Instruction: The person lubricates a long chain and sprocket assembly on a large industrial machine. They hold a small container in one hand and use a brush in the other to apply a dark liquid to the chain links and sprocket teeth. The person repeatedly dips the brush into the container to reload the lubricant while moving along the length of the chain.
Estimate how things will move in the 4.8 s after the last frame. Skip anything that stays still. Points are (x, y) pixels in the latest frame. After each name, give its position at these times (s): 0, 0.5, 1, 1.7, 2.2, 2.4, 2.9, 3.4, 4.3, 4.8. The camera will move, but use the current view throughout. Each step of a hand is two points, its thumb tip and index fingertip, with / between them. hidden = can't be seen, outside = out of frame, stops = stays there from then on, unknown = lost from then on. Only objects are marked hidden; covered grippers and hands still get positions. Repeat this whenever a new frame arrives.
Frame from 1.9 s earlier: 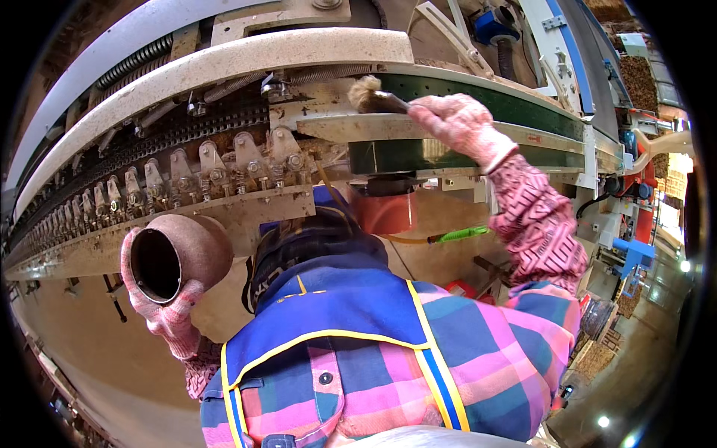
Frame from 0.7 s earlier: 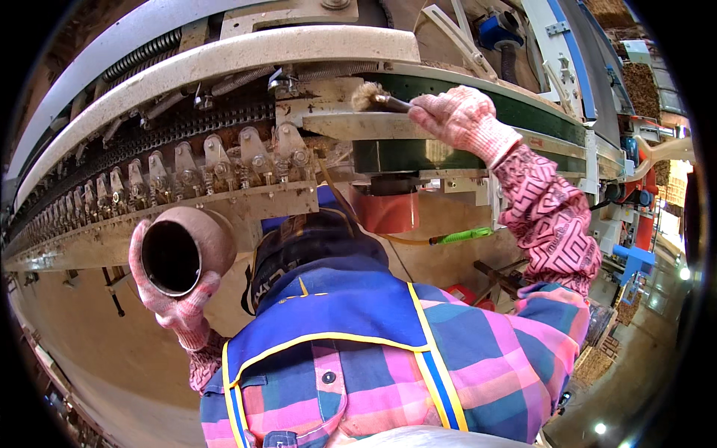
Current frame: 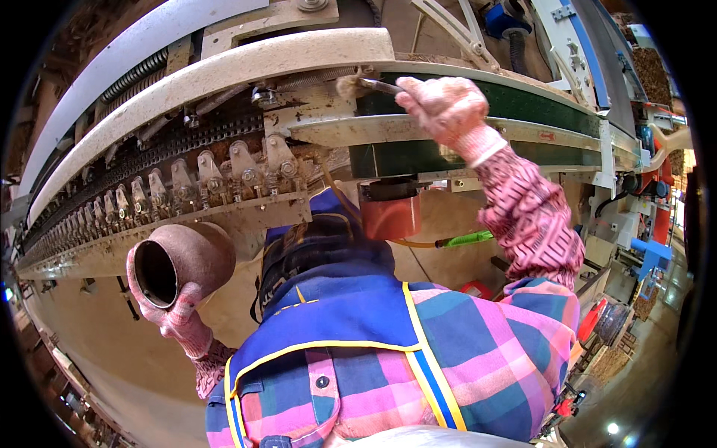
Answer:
wooden-handled paintbrush: (381, 87) (428, 93) (408, 91) hidden hidden hidden hidden (376, 111) stops
left hand: (186, 298)/(136, 253) (181, 294)/(132, 255) (177, 299)/(130, 260) (167, 298)/(127, 259) (171, 304)/(129, 271) (165, 300)/(129, 266) (164, 305)/(129, 268) stops
right hand: (399, 98)/(409, 90) (464, 111)/(457, 97) (436, 107)/(415, 81) (417, 115)/(396, 96) (410, 105)/(385, 89) (403, 116)/(389, 96) (415, 101)/(389, 84) (410, 117)/(390, 103) (410, 97)/(386, 75) (404, 111)/(391, 98)

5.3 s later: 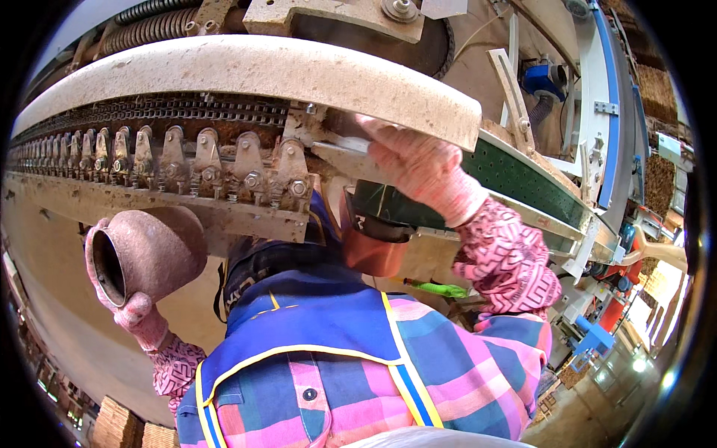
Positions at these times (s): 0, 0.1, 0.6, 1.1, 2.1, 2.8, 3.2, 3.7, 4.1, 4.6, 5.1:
wooden-handled paintbrush: (353, 127) (379, 130) (401, 133) (364, 119) (402, 137) (364, 105) (362, 106) (359, 120) (436, 150) (413, 139) (399, 177)
left hand: (138, 299)/(95, 228) (139, 300)/(97, 230) (148, 300)/(98, 229) (151, 300)/(98, 230) (163, 302)/(103, 228) (161, 302)/(104, 223) (160, 302)/(103, 223) (160, 298)/(104, 221) (158, 301)/(102, 222) (149, 302)/(92, 239) (169, 301)/(103, 237)
right hand: (389, 153)/(374, 122) (403, 154)/(394, 128) (414, 156)/(409, 126) (383, 144)/(377, 110) (418, 158)/(410, 140) (381, 129)/(382, 109) (382, 132)/(383, 111) (386, 143)/(384, 120) (454, 177)/(449, 148) (425, 163)/(420, 136) (423, 212)/(415, 172)

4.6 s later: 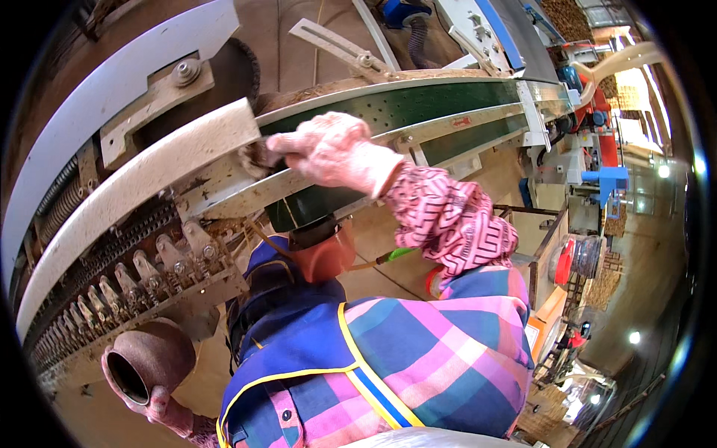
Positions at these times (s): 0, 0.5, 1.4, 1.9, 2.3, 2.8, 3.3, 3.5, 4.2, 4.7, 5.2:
round metal oil pot: (150, 360) (158, 362) (179, 361) (179, 361) (177, 357) (168, 350) (168, 352) (170, 355) (166, 348) (170, 348) (172, 354)
wooden-handled paintbrush: (269, 153) (262, 192) (177, 386) (184, 378) (187, 387) (179, 384) (180, 384) (188, 375) (187, 372) (174, 198) (171, 199)
left hand: (170, 392)/(115, 372) (179, 383)/(119, 364) (211, 361)/(136, 352) (214, 361)/(144, 354) (211, 361)/(139, 347) (203, 358)/(132, 333) (202, 361)/(133, 337) (205, 364)/(136, 339) (194, 358)/(130, 328) (206, 362)/(136, 330) (209, 368)/(137, 334)
right hand: (291, 163)/(273, 147) (299, 203)/(277, 178) (227, 404)/(187, 385) (187, 386)/(175, 369) (202, 393)/(186, 386) (201, 389)/(184, 382) (212, 394)/(192, 381) (223, 392)/(203, 370) (211, 373)/(195, 354) (186, 205)/(183, 187) (190, 203)/(176, 191)

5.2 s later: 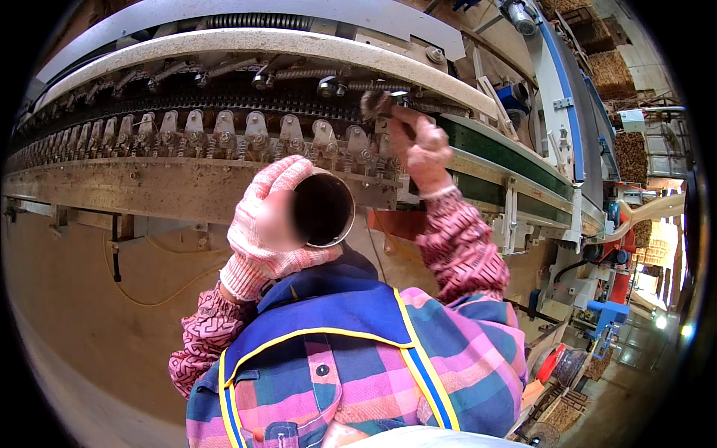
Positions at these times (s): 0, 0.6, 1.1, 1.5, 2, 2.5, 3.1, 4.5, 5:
round metal oil pot: (317, 209) (322, 211) (319, 210) (326, 210) (297, 219) (199, 282) (124, 319) hidden hidden
wooden-handled paintbrush: (388, 111) (382, 121) (391, 123) (385, 115) (321, 96) (250, 89) (218, 72) (198, 84) (222, 79)
left hand: (333, 251)/(308, 163) (334, 251)/(310, 164) (332, 249)/(313, 163) (335, 243)/(312, 163) (333, 251)/(276, 178) (242, 302)/(164, 259) (151, 335)/(104, 302) unknown
right hand: (399, 124)/(399, 109) (394, 134)/(395, 122) (420, 141)/(425, 138) (402, 124)/(403, 115) (332, 106)/(330, 96) (257, 94)/(258, 84) (219, 64)/(226, 58) (219, 78)/(225, 66) (230, 79)/(238, 77)

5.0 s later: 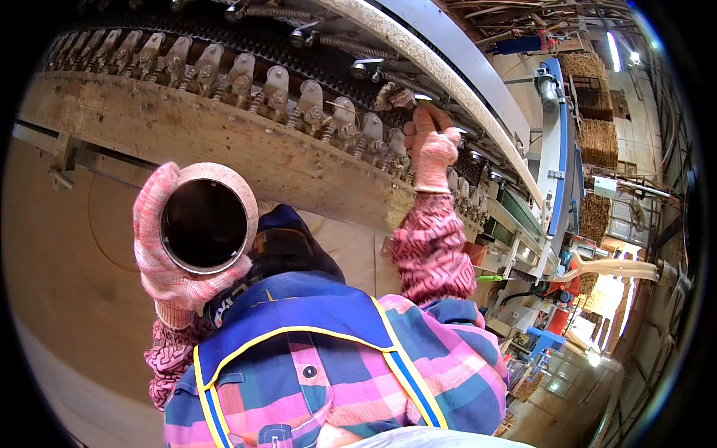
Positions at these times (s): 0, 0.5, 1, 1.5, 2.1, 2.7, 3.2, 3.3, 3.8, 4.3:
wooden-handled paintbrush: (410, 103) (424, 132) (412, 104) (350, 67) (373, 74) (357, 68) (363, 68) (340, 76) (342, 80) (354, 69)
right hand: (428, 115)/(426, 111) (444, 140)/(442, 135) (439, 129)/(441, 125) (376, 74)/(370, 76) (385, 84)/(393, 75) (374, 87)/(365, 67) (375, 93)/(370, 74) (361, 98)/(355, 80) (363, 97)/(355, 82) (366, 98)/(367, 78)

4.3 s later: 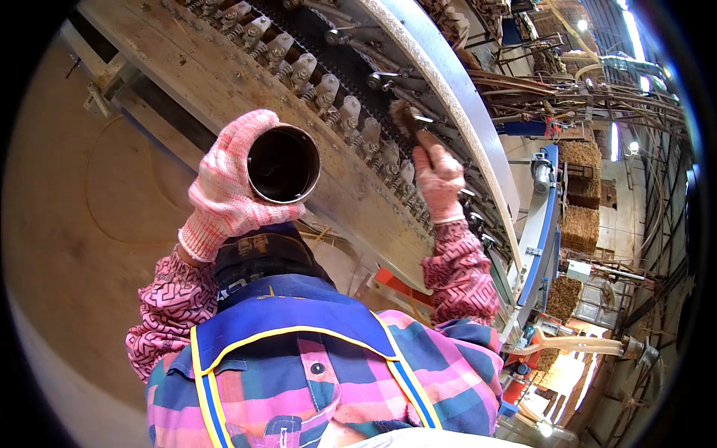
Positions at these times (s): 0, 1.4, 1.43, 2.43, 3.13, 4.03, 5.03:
round metal oil pot: (281, 165) (212, 177) (198, 185) (127, 123) (147, 50) (138, 24) (130, 22)
wooden-handled paintbrush: (412, 125) (387, 81) (377, 86) (380, 85) (338, 41) (331, 45) (336, 48)
left hand: (297, 209)/(272, 117) (243, 231)/(199, 130) (226, 237)/(181, 136) (130, 169)/(127, 85) (142, 88)/(155, 18) (128, 61)/outside (119, 57)/outside
right hand: (414, 150)/(419, 135) (383, 112)/(387, 94) (373, 110)/(378, 93) (365, 106)/(377, 92) (330, 69)/(338, 53) (318, 56)/(330, 64) (329, 60)/(341, 57)

